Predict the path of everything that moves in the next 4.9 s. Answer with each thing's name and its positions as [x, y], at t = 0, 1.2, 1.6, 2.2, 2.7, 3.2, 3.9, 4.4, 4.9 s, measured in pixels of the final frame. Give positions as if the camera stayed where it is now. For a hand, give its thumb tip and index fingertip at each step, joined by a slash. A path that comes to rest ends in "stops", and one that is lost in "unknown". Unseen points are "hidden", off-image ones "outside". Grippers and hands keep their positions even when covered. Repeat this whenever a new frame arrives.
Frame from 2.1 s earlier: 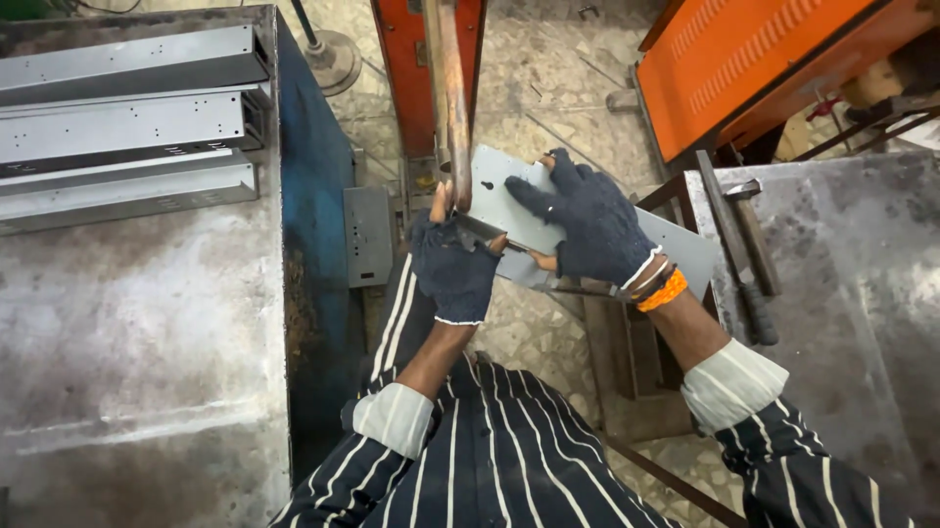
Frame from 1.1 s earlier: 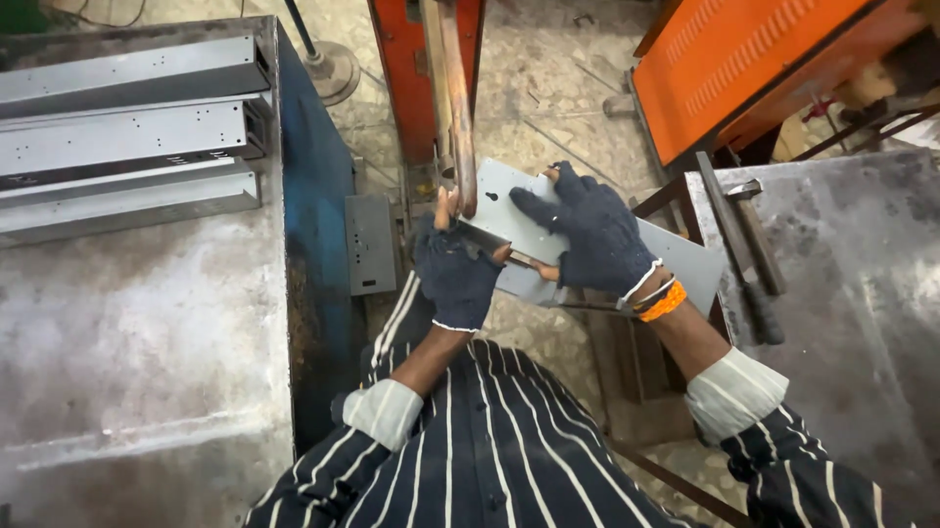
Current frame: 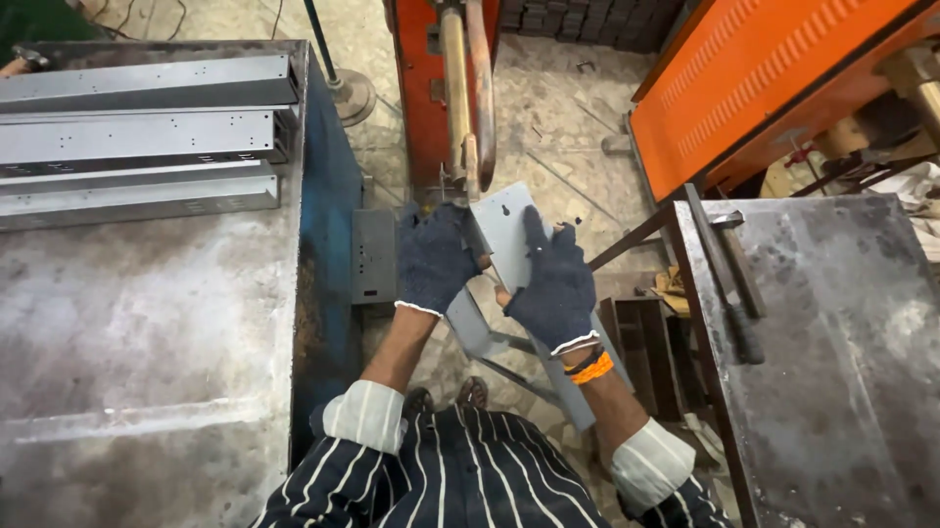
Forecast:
gray sheet-metal frame: [532, 311] [545, 397] [530, 372] [570, 374] [473, 325] [481, 348] [547, 367] [510, 358] [475, 381]
small flat metal strip: hidden [441, 308] [436, 272] [478, 267] [580, 296] [581, 321] [446, 278] [349, 247] [392, 283]
left hand: [488, 254]/[463, 216] [439, 323]/[437, 319] [425, 286]/[436, 297] [473, 282]/[476, 293] [563, 337]/[564, 314] [553, 350]/[561, 331] [563, 362]/[567, 340] [325, 255]/[331, 275] [376, 293]/[380, 325]
right hand: [501, 290]/[529, 207] [517, 381]/[561, 293] [563, 446]/[665, 335] [699, 430]/[783, 326] [564, 387]/[579, 338] [562, 386]/[586, 381] [564, 383]/[563, 360] [572, 385]/[600, 384] [573, 389]/[577, 374]

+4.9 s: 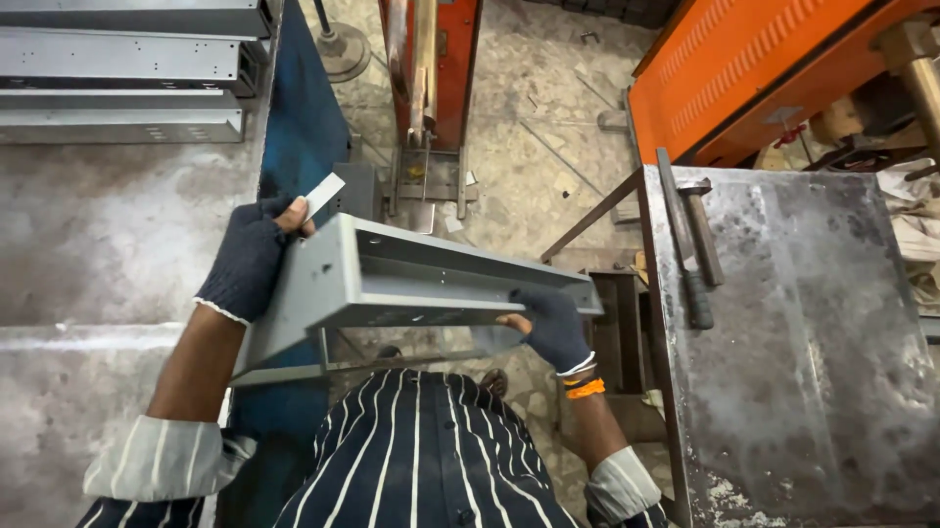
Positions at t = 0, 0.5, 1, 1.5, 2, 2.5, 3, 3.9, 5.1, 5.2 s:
gray sheet-metal frame: [404, 301] [349, 345] [338, 311] [354, 225] [347, 196] [348, 204] [348, 206] [362, 206] stops
small flat metal strip: [320, 195] [380, 227] [324, 198] [347, 112] [328, 85] [340, 101] [369, 172] [454, 127] [451, 111] hidden
left hand: [302, 201]/[309, 236] [366, 232]/[372, 264] [317, 204]/[330, 233] [333, 120]/[347, 156] [321, 88]/[334, 124] [326, 106]/[344, 139] [350, 184]/[343, 190] [364, 137]/[360, 107] [370, 139]/[367, 119] [370, 137]/[367, 119]
right hand: [504, 321]/[511, 308] [463, 311]/[457, 279] [434, 259]/[438, 219] [406, 196]/[457, 124] [400, 169]/[436, 112] [402, 184]/[442, 115] [365, 179]/[389, 142] [469, 137]/[464, 126] [431, 135]/[437, 98] [427, 149]/[438, 100]

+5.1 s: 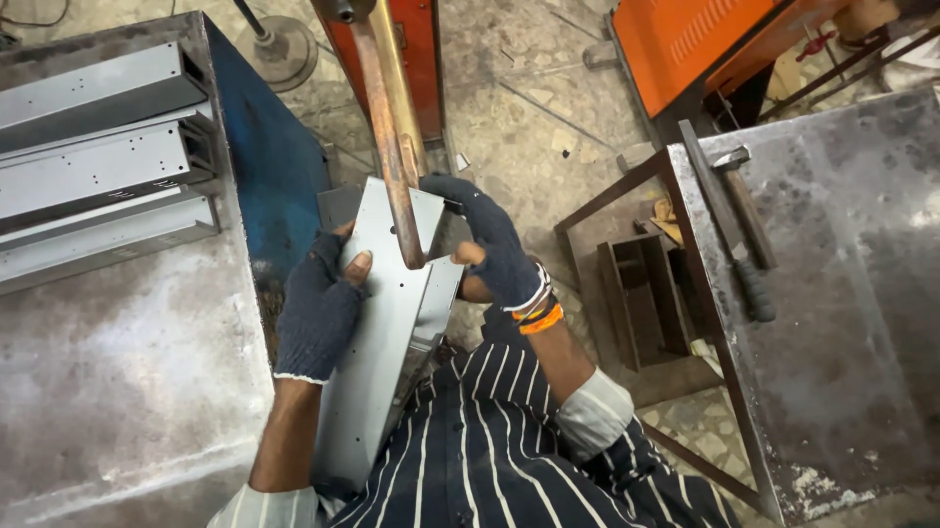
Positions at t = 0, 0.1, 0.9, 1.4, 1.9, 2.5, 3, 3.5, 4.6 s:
gray sheet-metal frame: [382, 326] [382, 326] [379, 330] [373, 336] [368, 330] [372, 333] [368, 335] [361, 336] [364, 321]
small flat metal strip: [451, 207] hidden hidden hidden hidden hidden hidden hidden [440, 183]
left hand: [368, 255]/[356, 223] [367, 254]/[356, 223] [367, 257]/[361, 222] [362, 263]/[357, 231] [361, 261]/[352, 231] [357, 262]/[348, 232] [355, 263]/[348, 235] [358, 261]/[356, 229] [360, 237]/[358, 218]
right hand: [436, 243]/[431, 194] [434, 254]/[430, 186] [417, 260]/[447, 199] [414, 267]/[440, 203] [427, 278]/[441, 209] [441, 225]/[432, 208] [447, 233]/[436, 211] [421, 277]/[443, 220] [468, 256]/[445, 194]

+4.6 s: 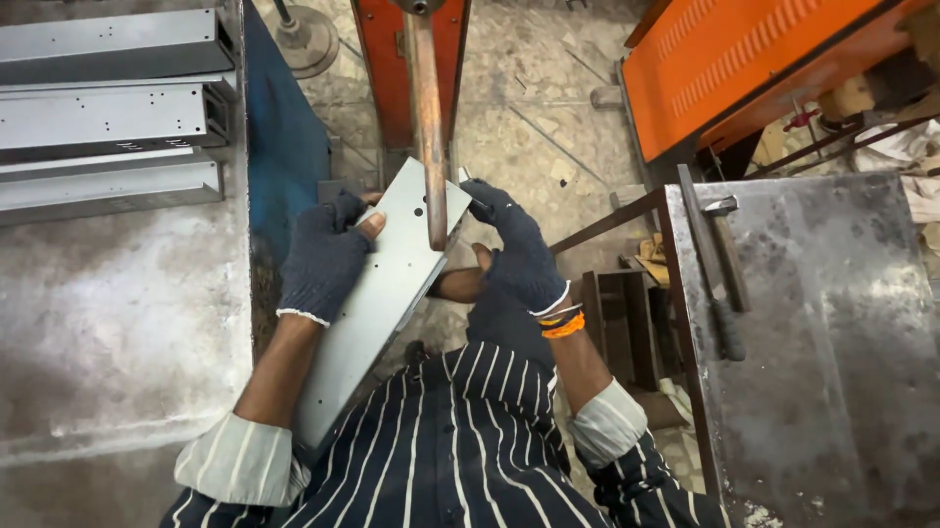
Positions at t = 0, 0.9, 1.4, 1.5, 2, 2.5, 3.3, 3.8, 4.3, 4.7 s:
gray sheet-metal frame: [370, 301] [341, 313] [338, 314] [325, 314] [311, 301] [327, 313] [420, 414] [502, 439] [537, 430] [505, 405]
small flat metal strip: [464, 177] [460, 198] hidden hidden hidden hidden [544, 308] [547, 318] [599, 327] [613, 327]
left hand: [380, 217]/[379, 199] [381, 206]/[376, 208] [366, 220]/[362, 221] [364, 218]/[359, 213] [368, 217]/[347, 230] [368, 220]/[362, 227] [471, 323]/[451, 311] [558, 343]/[537, 347] [608, 350]/[582, 359] [613, 345]/[589, 364]
right hand: [479, 252]/[468, 189] [468, 275]/[479, 206] [469, 270]/[462, 215] [457, 284]/[460, 223] [461, 284]/[450, 235] [465, 252]/[465, 234] [573, 310]/[576, 303] [654, 382]/[650, 358] [668, 381]/[631, 347] [608, 398]/[617, 366]

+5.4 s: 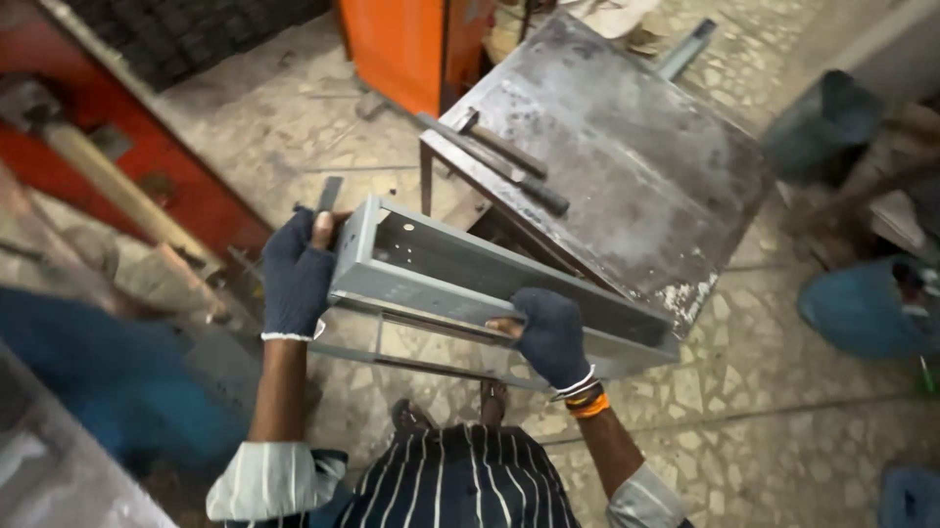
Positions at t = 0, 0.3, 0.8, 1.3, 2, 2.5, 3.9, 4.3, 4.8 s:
gray sheet-metal frame: [485, 315] [546, 219] [628, 98] [657, 43] [672, 35] [588, 94] stops
small flat metal strip: [329, 197] [307, 173] [376, 188] [424, 172] [491, 138] [440, 152] [383, 186] [351, 225] [142, 454]
long metal file with black handle: [491, 163] [491, 163] [491, 163] [491, 163] [491, 163] [491, 163] [454, 191] [395, 187] [233, 309]
left hand: [327, 215]/[341, 225] [318, 192]/[340, 195] [392, 199]/[397, 196] [436, 179]/[441, 183] [502, 148]/[507, 146] [449, 151]/[457, 161] [389, 181]/[401, 189] [366, 213]/[373, 230] [129, 434]/[156, 427]
right hand: [489, 321]/[519, 314] [534, 217]/[559, 194] [586, 79]/[618, 73] [607, 37]/[624, 14] [610, 39]/[623, 14] [525, 125]/[528, 84] [491, 231]/[493, 231] [457, 250]/[453, 238] [360, 288]/[339, 265]

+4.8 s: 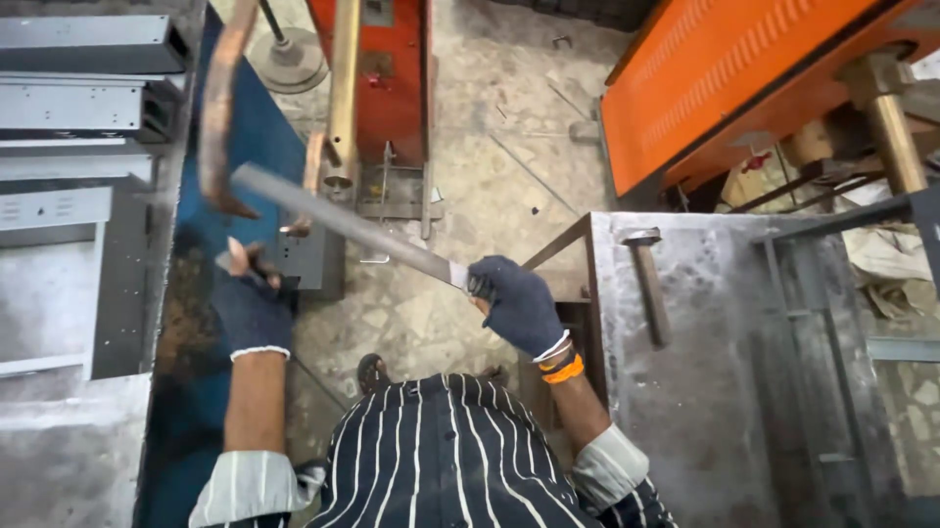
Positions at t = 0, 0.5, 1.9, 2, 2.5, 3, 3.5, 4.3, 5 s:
gray sheet-metal frame: [59, 286] [59, 286] [59, 286] [59, 286] [59, 286] [59, 286] [59, 286] outside [258, 325]
small flat metal strip: [228, 261] hidden hidden hidden [434, 280] [490, 269] [363, 234] hidden hidden
long metal file with black handle: [385, 242] [304, 239] [224, 241] [270, 260] [586, 265] [623, 268] [628, 283] stops
left hand: [235, 241]/[252, 251] [222, 198]/[219, 216] [120, 197]/[124, 219] [165, 216]/[167, 231] [454, 293]/[452, 297] [511, 280]/[503, 288] [370, 251]/[382, 263] [163, 249]/[156, 255] [445, 290]/[441, 292]
right hand: [470, 300]/[474, 270] [449, 270]/[447, 236] [345, 274]/[321, 242] [363, 287]/[350, 261] [590, 336]/[607, 327] [634, 321]/[638, 320] [462, 276]/[469, 256] [229, 253]/[238, 236] [461, 277]/[444, 277]

